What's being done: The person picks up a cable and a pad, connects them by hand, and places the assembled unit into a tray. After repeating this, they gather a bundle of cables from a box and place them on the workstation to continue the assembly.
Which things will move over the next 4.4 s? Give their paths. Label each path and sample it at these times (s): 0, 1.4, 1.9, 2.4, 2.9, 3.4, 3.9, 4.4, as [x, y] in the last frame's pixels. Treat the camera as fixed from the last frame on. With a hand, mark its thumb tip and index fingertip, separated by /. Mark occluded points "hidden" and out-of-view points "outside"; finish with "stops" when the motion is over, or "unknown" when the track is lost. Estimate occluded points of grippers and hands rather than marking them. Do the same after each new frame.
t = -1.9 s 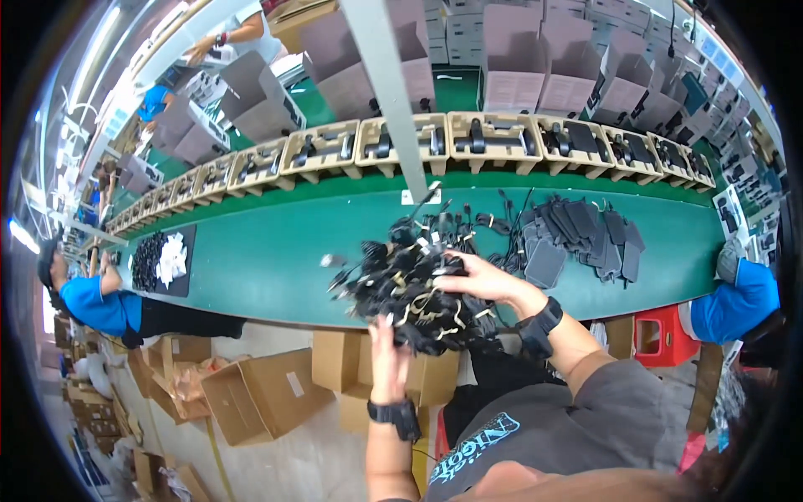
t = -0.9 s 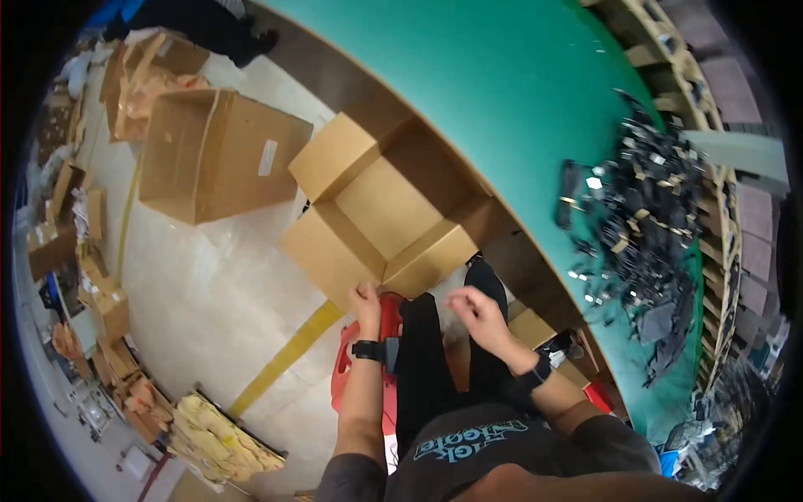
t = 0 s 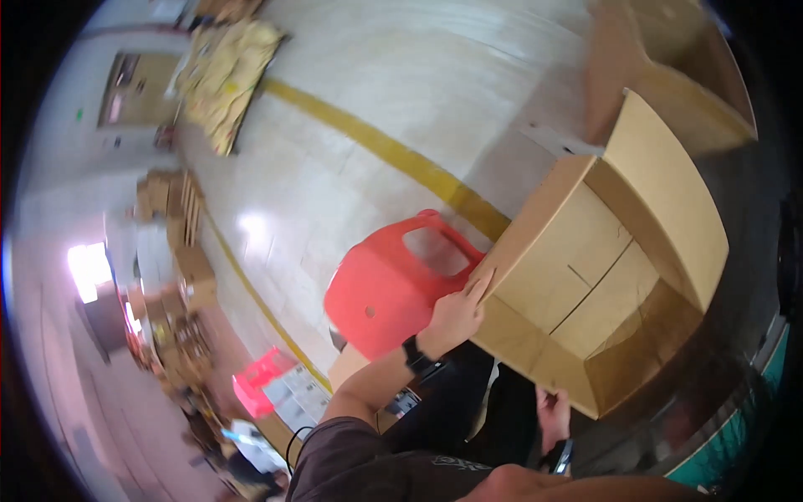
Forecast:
open cardboard box: [596, 270] [310, 351] [309, 340] stops
coiled black cable: hidden [594, 190] [594, 190] [594, 190] [594, 189] [543, 265] [535, 333] [541, 364]
coiled black cable: hidden hidden [542, 320] [542, 320] [542, 320] [542, 320] [550, 343] [556, 374]
coiled black cable: hidden hidden hidden hidden [558, 424] [558, 424] [558, 424] [538, 429]
left hand: [482, 309]/[493, 267] [314, 406]/[321, 400] [366, 349]/[361, 330] [520, 298]/[535, 283] [594, 201]/[604, 190] [552, 287]/[560, 286] [541, 353]/[544, 346] [542, 382]/[548, 375]
right hand: [563, 386]/[560, 377] [435, 376]/[439, 371] [513, 395]/[513, 393] [572, 392]/[568, 389] [536, 416]/[531, 415] [531, 403]/[533, 403] [527, 378]/[531, 377] [519, 428]/[528, 435]

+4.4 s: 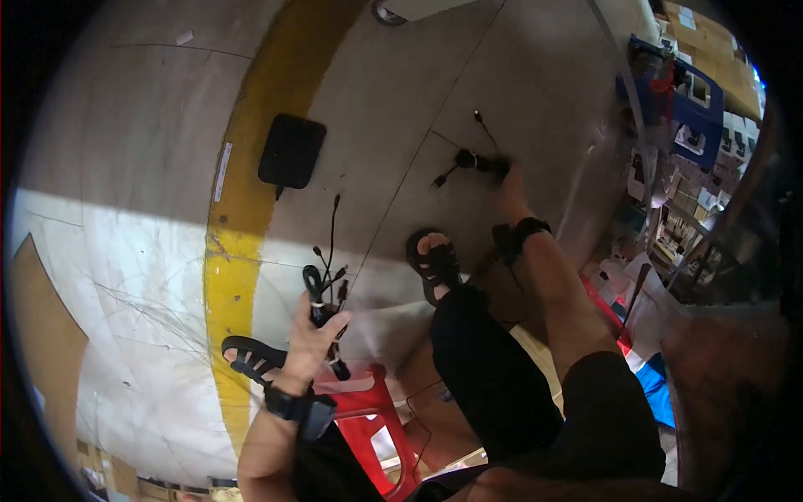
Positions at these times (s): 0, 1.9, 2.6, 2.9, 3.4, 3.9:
black square pad: hidden hidden hidden [740, 411] [713, 374] hidden

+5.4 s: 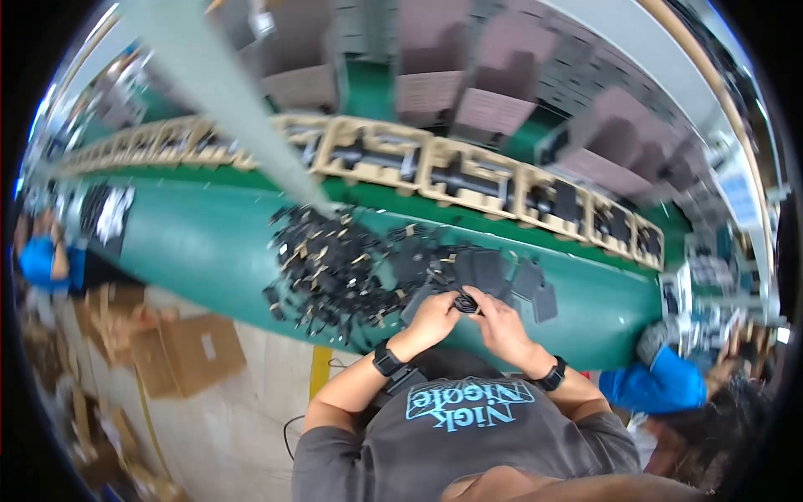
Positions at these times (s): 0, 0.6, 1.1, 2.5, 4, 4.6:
coiled black cable: [465, 302] [556, 200] [540, 183] [547, 195] stops
black square pad: hidden [477, 271] [477, 271] [453, 260] [492, 172] [492, 172]
coiled black cable: hidden hidden hidden hidden [397, 243] [409, 254]
left hand: [467, 308]/[470, 300] [471, 302]/[474, 290] [452, 300]/[456, 289] [418, 300]/[421, 293] [365, 270]/[363, 254] [341, 273]/[343, 260]
right hand: [476, 318]/[474, 290] [560, 201]/[555, 205] [535, 183]/[543, 189] [449, 277]/[482, 252] [400, 240]/[420, 237] [418, 249]/[418, 240]

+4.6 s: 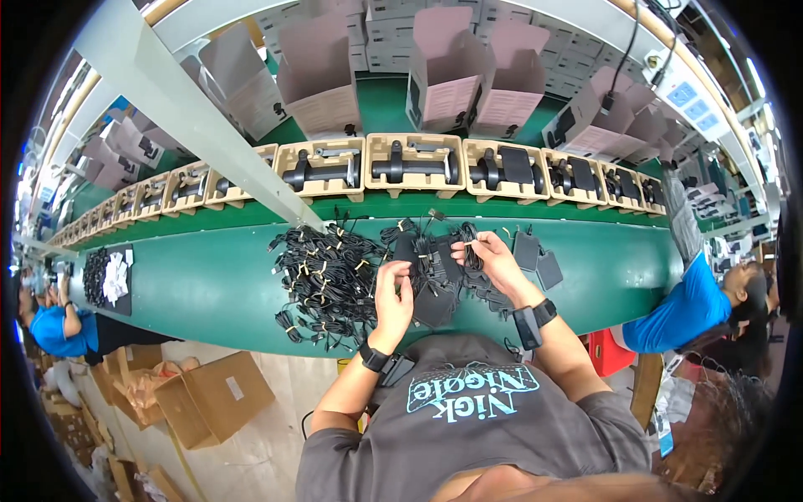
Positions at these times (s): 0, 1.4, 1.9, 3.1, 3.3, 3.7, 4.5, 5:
coiled black cable: [470, 247] [495, 159] [484, 164] [494, 166] stops
black square pad: hidden [451, 255] [451, 255] [451, 255] [437, 255] [430, 253] [440, 152] [432, 155]
left hand: [410, 279]/[411, 265] [419, 275]/[416, 257] [408, 277]/[408, 264] [390, 289]/[393, 278] [392, 292]/[394, 281] [388, 293]/[389, 283] [341, 249]/[334, 234] [327, 248]/[324, 235]
right hand: [475, 242]/[472, 235] [504, 164]/[505, 149] [490, 164]/[492, 155] [446, 251]/[441, 217] [442, 282]/[435, 251] [443, 285]/[432, 250] [457, 137]/[458, 131] [389, 200]/[385, 175]

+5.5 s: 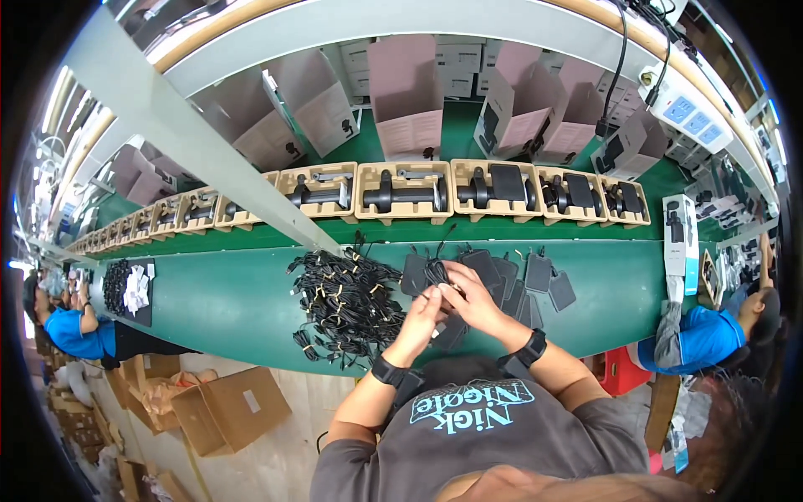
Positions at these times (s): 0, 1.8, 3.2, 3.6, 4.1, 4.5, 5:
coiled black cable: [435, 272] [465, 179] [481, 182] stops
black square pad: hidden [452, 270] [420, 184] [412, 179] [422, 179] stops
coiled black cable: hidden hidden hidden hidden [377, 258] [354, 268] [369, 262]
left hand: [437, 289]/[453, 290] [418, 307]/[422, 305] [385, 310]/[387, 307] [343, 279]/[346, 275] [389, 273]/[374, 261] [360, 266]/[349, 257] [346, 262]/[370, 259]
right hand: [450, 287]/[450, 270] [471, 185]/[475, 180] [440, 187]/[449, 186] [424, 174]/[433, 168] [396, 242]/[404, 234] [353, 287]/[364, 273] [368, 271]/[367, 262]

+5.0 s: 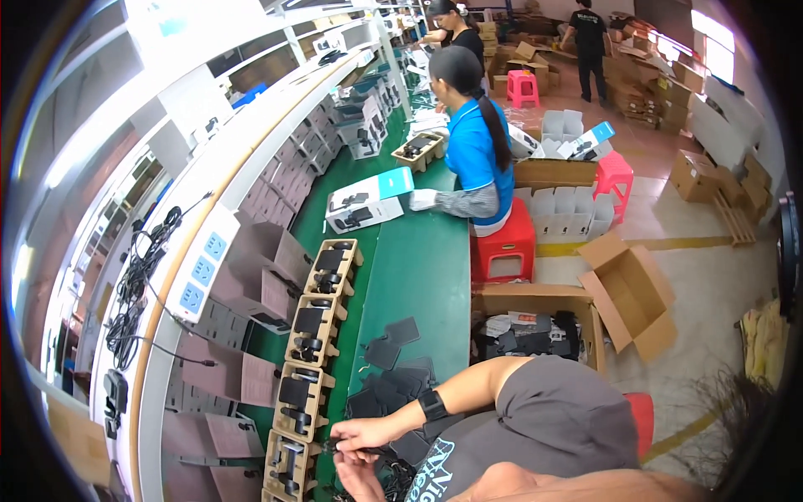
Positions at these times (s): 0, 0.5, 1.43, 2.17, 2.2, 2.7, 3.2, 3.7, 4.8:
coiled black cable: [339, 446] [380, 461] [357, 456] [379, 469] [379, 470] [301, 403] [301, 399] stops
left hand: [335, 462]/[342, 446] [374, 466]/[388, 459] [349, 458]/[355, 442] [381, 468]/[383, 468] [380, 467]/[381, 468] [377, 474]/[375, 472] [380, 478]/[378, 475] [380, 482]/[378, 480] [394, 489]/[392, 487]
right hand: [341, 447]/[338, 447] [347, 460]/[346, 455] [355, 452]/[356, 451] [399, 468]/[373, 465] [398, 468]/[372, 464] [299, 400]/[313, 399] [293, 396]/[307, 403] [302, 406]/[305, 398] [387, 425]/[365, 436]

